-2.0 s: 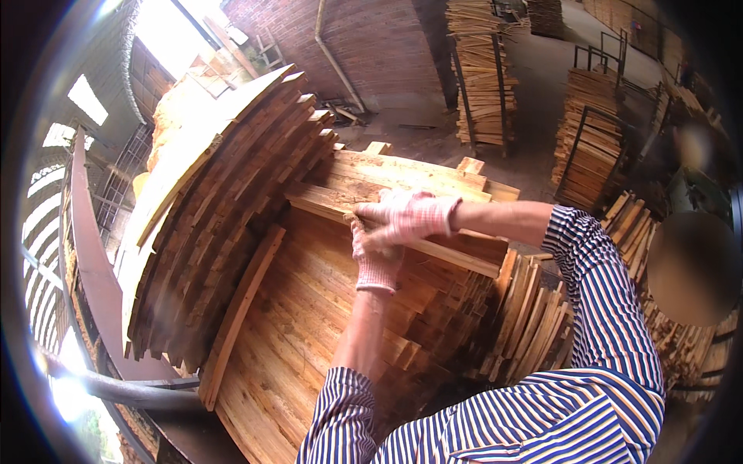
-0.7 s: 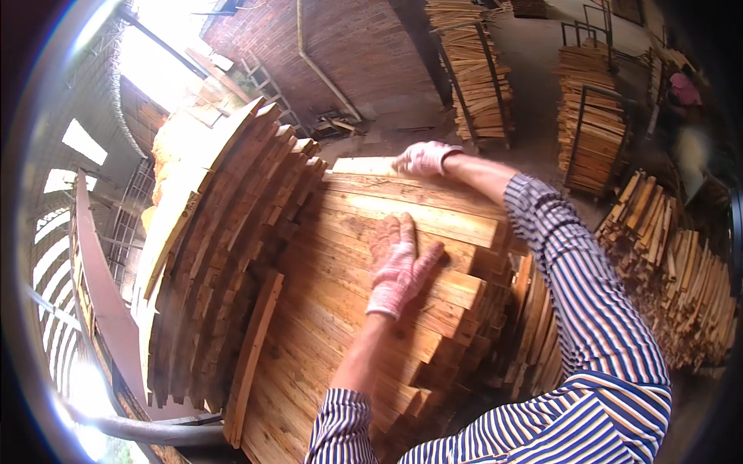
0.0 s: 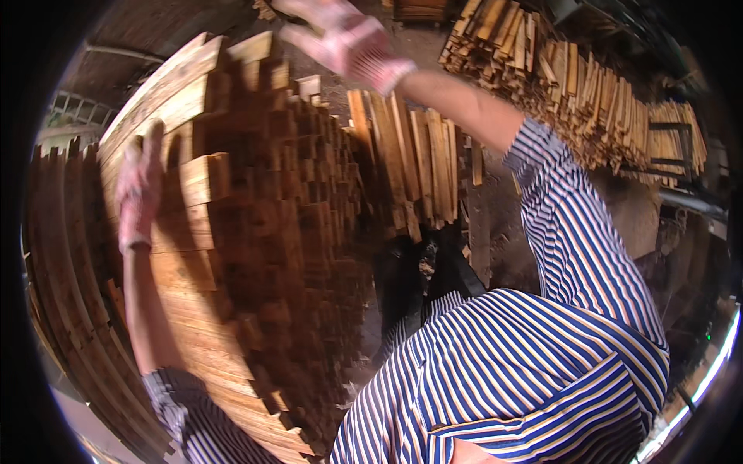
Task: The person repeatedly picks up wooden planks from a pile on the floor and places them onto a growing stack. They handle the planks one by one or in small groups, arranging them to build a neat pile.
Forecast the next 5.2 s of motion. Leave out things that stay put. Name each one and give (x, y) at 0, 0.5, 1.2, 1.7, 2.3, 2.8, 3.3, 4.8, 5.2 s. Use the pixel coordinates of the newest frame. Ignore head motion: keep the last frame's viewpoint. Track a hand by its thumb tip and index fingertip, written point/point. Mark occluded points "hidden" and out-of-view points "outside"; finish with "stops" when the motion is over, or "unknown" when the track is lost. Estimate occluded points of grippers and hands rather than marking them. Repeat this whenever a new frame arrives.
single wooden plank: hidden (405, 145) (398, 152) (407, 168) (407, 88) (125, 81) (149, 82) (76, 210) (76, 210)
pair of wooden planks: hidden (387, 147) (380, 153) (393, 173) (368, 84) (165, 200) (192, 159) (128, 252) (113, 250)
left hand: (151, 152)/(152, 120) (402, 166)/(390, 165) (400, 189)/(381, 194) (431, 223)/(409, 211) (421, 121)/(368, 105) (136, 201)/(131, 189) (176, 176)/(165, 152) (206, 411)/(196, 411) (205, 413)/(189, 410)
right hand: (284, 43)/(281, 9) (444, 207)/(451, 194) (393, 173)/(411, 165) (410, 202)/(411, 201) (416, 215)/(417, 154) (142, 97)/(132, 65) (157, 82)/(151, 80) (133, 240)/(118, 258) (104, 286)/(95, 298)

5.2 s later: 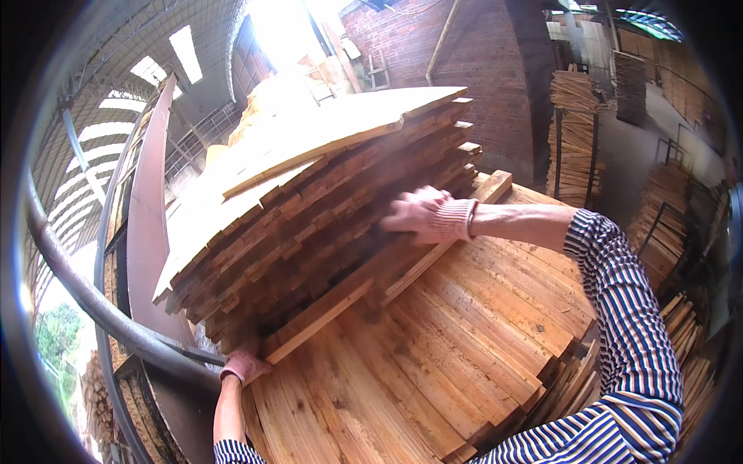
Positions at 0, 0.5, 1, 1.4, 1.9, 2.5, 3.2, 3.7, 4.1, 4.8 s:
long narrow wooden slats: (313, 151) (536, 258) (644, 334) (607, 411) (564, 390) (573, 418) (555, 429) (560, 429) (569, 432) (644, 310)
pair of short wooden slats: hidden hidden hidden hidden (545, 397) (540, 421) (538, 392) (551, 427) (553, 429) (579, 314)
left hand: (270, 367)/(257, 344) (266, 364)/(253, 356) (297, 380)/(283, 345) (526, 453)/(517, 446) (515, 444)/(504, 444) (515, 462)/(505, 463) (527, 427)/(518, 415) (560, 446)/(555, 447) (579, 417)/(576, 426) (662, 385)/(641, 343)
right hand: (420, 233)/(396, 222) (370, 200)/(357, 155) (630, 333)/(626, 326) (588, 435)/(594, 441) (546, 412)/(560, 416) (558, 442)/(565, 437) (553, 447)/(554, 443) (561, 435)/(554, 438) (576, 418)/(567, 420) (640, 423)/(639, 369)

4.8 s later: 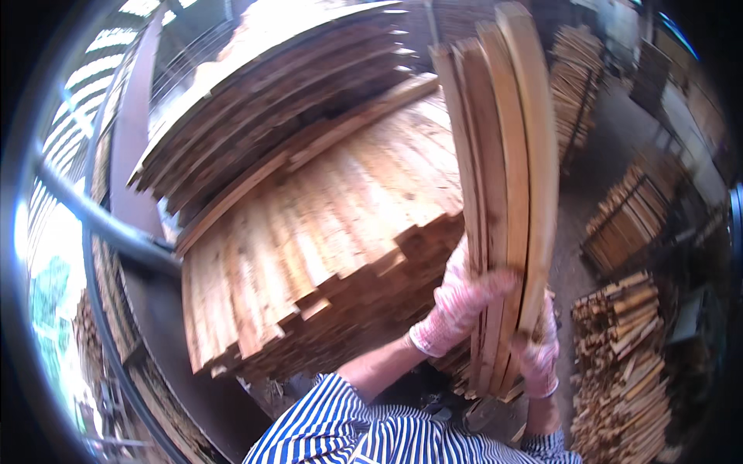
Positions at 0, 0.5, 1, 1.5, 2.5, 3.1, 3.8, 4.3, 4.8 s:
long narrow wooden slats: (522, 197) (92, 146) (207, 111) (392, 205) (437, 166) (431, 183) (417, 180) (417, 180) hidden
pair of short wooden slats: (478, 209) (232, 90) (204, 146) (269, 248) (275, 251) (275, 248) (274, 252) (274, 252) hidden
left hand: (517, 277)/(508, 227) (193, 92)/(232, 53) (201, 146)/(214, 132) (254, 290)/(248, 256) (254, 291)/(249, 260) (256, 297)/(251, 264) (202, 248)/(199, 222) (191, 233)/(181, 221) (353, 340)/(348, 317)
right hand: (510, 339)/(529, 278) (256, 126)/(259, 80) (309, 151)/(293, 104) (469, 184)/(427, 162) (444, 186)/(416, 154) (484, 116)/(489, 114) (379, 122)/(362, 115) (398, 90)/(379, 62) (515, 380)/(521, 384)

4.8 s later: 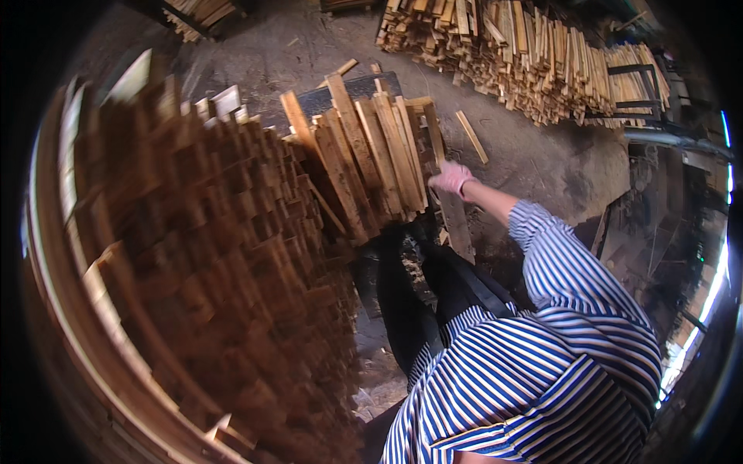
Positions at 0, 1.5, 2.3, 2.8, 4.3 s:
small bundle of wooden planks: (392, 151) (399, 151) (407, 163) (418, 182) outside
left hand: (323, 402)/(295, 393) (403, 181)/(390, 184) (408, 198)/(410, 201) (413, 205)/(416, 210) outside
right hand: (435, 182)/(443, 172) (414, 183)/(419, 183) (415, 205)/(412, 199) (419, 206)/(424, 209) outside

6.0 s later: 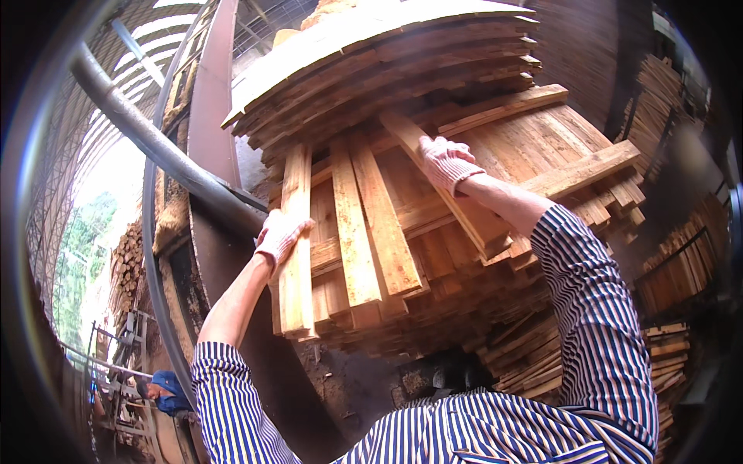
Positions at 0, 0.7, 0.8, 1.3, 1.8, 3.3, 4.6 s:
small bundle of wooden planks: (296, 238) (268, 246) (272, 248) (289, 244) (287, 245) hidden hidden
pair of flat wooden boards: (369, 220) (373, 217) (372, 221) (345, 234) (302, 242) hidden hidden
stacked wooden slats: (447, 186) (417, 176) (417, 176) (417, 176) (405, 182) hidden hidden
left hand: (312, 226)/(292, 223) (279, 225)/(261, 225) (281, 226)/(263, 225) (274, 214)/(269, 215) (275, 213)/(275, 213) (421, 360)/(419, 365) (497, 388)/(507, 383)
right hand: (429, 155)/(431, 149) (356, 196)/(369, 172) (345, 199)/(359, 178) (308, 216)/(320, 195) (409, 154)/(413, 129) (484, 367)/(484, 369) (522, 364)/(529, 369)

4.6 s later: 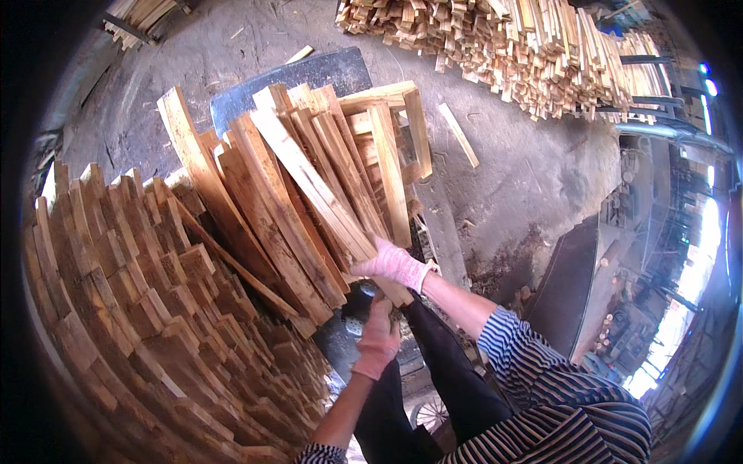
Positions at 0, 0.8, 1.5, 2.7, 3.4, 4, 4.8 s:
wide bundle of wooden planks: (331, 191) (351, 187) (349, 186) (448, 417) (405, 405) hidden hidden
left hand: (399, 317)/(391, 297) (372, 239)/(329, 246) (369, 235)/(341, 236) (441, 414)/(437, 391) (380, 388)/(388, 364) unknown
right hand: (354, 274)/(367, 231) (380, 213)/(406, 197) (396, 205)/(390, 205) (493, 372)/(472, 365) (447, 360)/(424, 350) unknown

